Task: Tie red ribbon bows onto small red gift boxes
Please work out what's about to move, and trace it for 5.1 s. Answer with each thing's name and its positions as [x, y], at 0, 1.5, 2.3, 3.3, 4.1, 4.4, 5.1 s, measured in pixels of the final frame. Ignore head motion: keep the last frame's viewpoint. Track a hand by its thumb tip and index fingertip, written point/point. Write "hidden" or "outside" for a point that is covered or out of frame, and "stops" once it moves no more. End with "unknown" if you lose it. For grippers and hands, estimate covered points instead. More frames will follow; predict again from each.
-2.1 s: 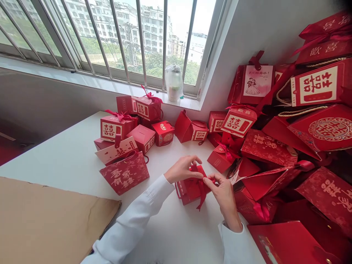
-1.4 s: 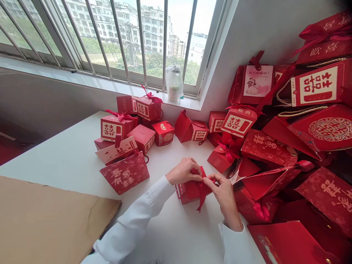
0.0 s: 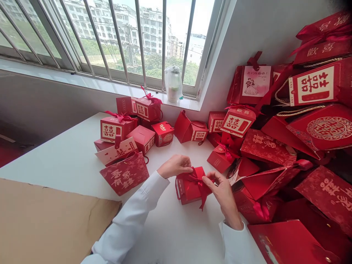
left hand: [194, 170]/[189, 171] [187, 187]/[186, 186] [192, 196]/[180, 194] [205, 178]/[198, 163] [203, 175]/[200, 164] [205, 180]/[203, 170] [205, 180]/[204, 171]
right hand: [203, 176]/[205, 179] [197, 169]/[197, 175] [199, 170]/[196, 173] [206, 180]/[207, 173] [208, 192]/[209, 194] [207, 194]/[212, 195] [197, 219]/[200, 222]

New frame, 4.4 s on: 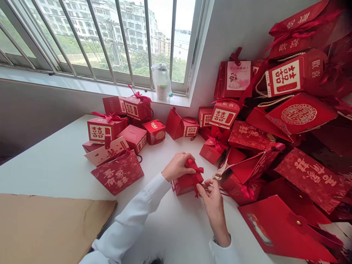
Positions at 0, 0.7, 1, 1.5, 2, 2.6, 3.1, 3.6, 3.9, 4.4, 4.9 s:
left hand: [197, 171]/[195, 163] [197, 172]/[195, 164] [192, 156]/[192, 154] [192, 198]/[188, 158] [179, 196]/[181, 169] [179, 172]/[174, 171] [180, 171]/[177, 168] [180, 169]/[179, 167] [181, 171]/[178, 169] [181, 175]/[178, 170] [183, 174]/[181, 172]
right hand: [199, 184]/[204, 185] [191, 208]/[194, 210] [204, 209]/[205, 213] [200, 194]/[200, 195] [198, 195]/[198, 198] [207, 180]/[205, 176] [198, 177]/[200, 177] [193, 168]/[204, 175] [194, 164]/[202, 172] [193, 167]/[200, 169] [193, 169]/[201, 169]

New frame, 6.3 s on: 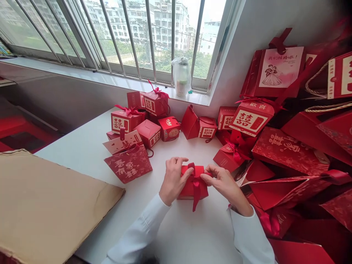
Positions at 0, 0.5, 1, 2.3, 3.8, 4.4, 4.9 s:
left hand: [191, 167]/[190, 162] [192, 164]/[191, 168] [192, 164]/[191, 169] [199, 168]/[193, 166] [197, 175]/[196, 169] [194, 173]/[193, 170] [190, 166]/[191, 169]

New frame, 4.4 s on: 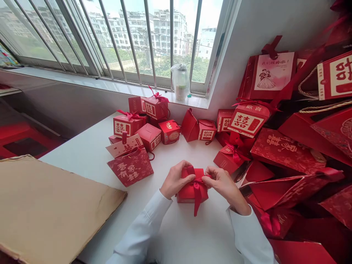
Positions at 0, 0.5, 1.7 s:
small red gift box with ribbon bow: [193, 186] [192, 186] [200, 189]
left hand: [195, 175]/[193, 171] [191, 168]/[192, 170] [200, 193]/[209, 175]
right hand: [203, 178]/[211, 181] [203, 178]/[205, 176] [222, 204]/[217, 202]

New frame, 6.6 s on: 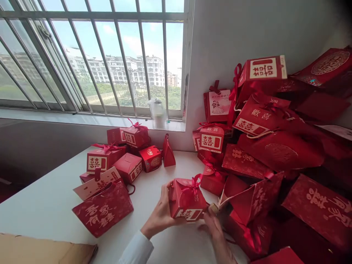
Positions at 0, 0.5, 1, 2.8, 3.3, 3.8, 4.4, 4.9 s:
red gift box with gold lettering and satin ribbon: [187, 199] [171, 209] [166, 215] [160, 235] [160, 235] [160, 235] [171, 225] [169, 225]
red gift box with gold rope handle: hidden [222, 189] [211, 177] [176, 173] [157, 172] [160, 174] stops
left hand: [188, 221]/[177, 179] [173, 224]/[162, 194] [166, 242]/[152, 201] [170, 203]/[142, 160] [161, 171]/[152, 155] [164, 229]/[172, 199] [170, 209]/[175, 200] [178, 204]/[183, 193]
right hand: [204, 213]/[197, 206] [209, 218]/[206, 206] [196, 190]/[194, 193] [164, 199]/[188, 173] [185, 212]/[183, 206] outside/[192, 206] [200, 246]/[196, 204] [183, 219]/[181, 218]

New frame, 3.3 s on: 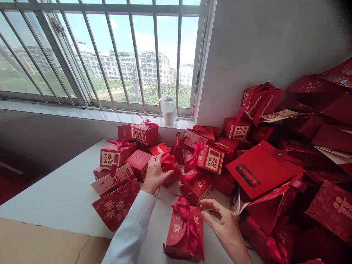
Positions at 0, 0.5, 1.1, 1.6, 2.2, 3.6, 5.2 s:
red gift box with gold lettering and satin ribbon: [185, 232] [185, 232] [194, 224] [192, 224] [193, 223] [189, 225] [190, 236]
left hand: [174, 168]/[166, 152] [184, 227]/[189, 197] [188, 207]/[192, 198] [197, 202]/[202, 192] [187, 201]/[190, 191] [182, 193]/[182, 194] [186, 220]/[184, 225]
right hand: [202, 211]/[199, 204] outside/[208, 204] [218, 245]/[213, 203] [201, 218]/[199, 216] [212, 216]/[217, 228] outside [205, 228]/[204, 229]

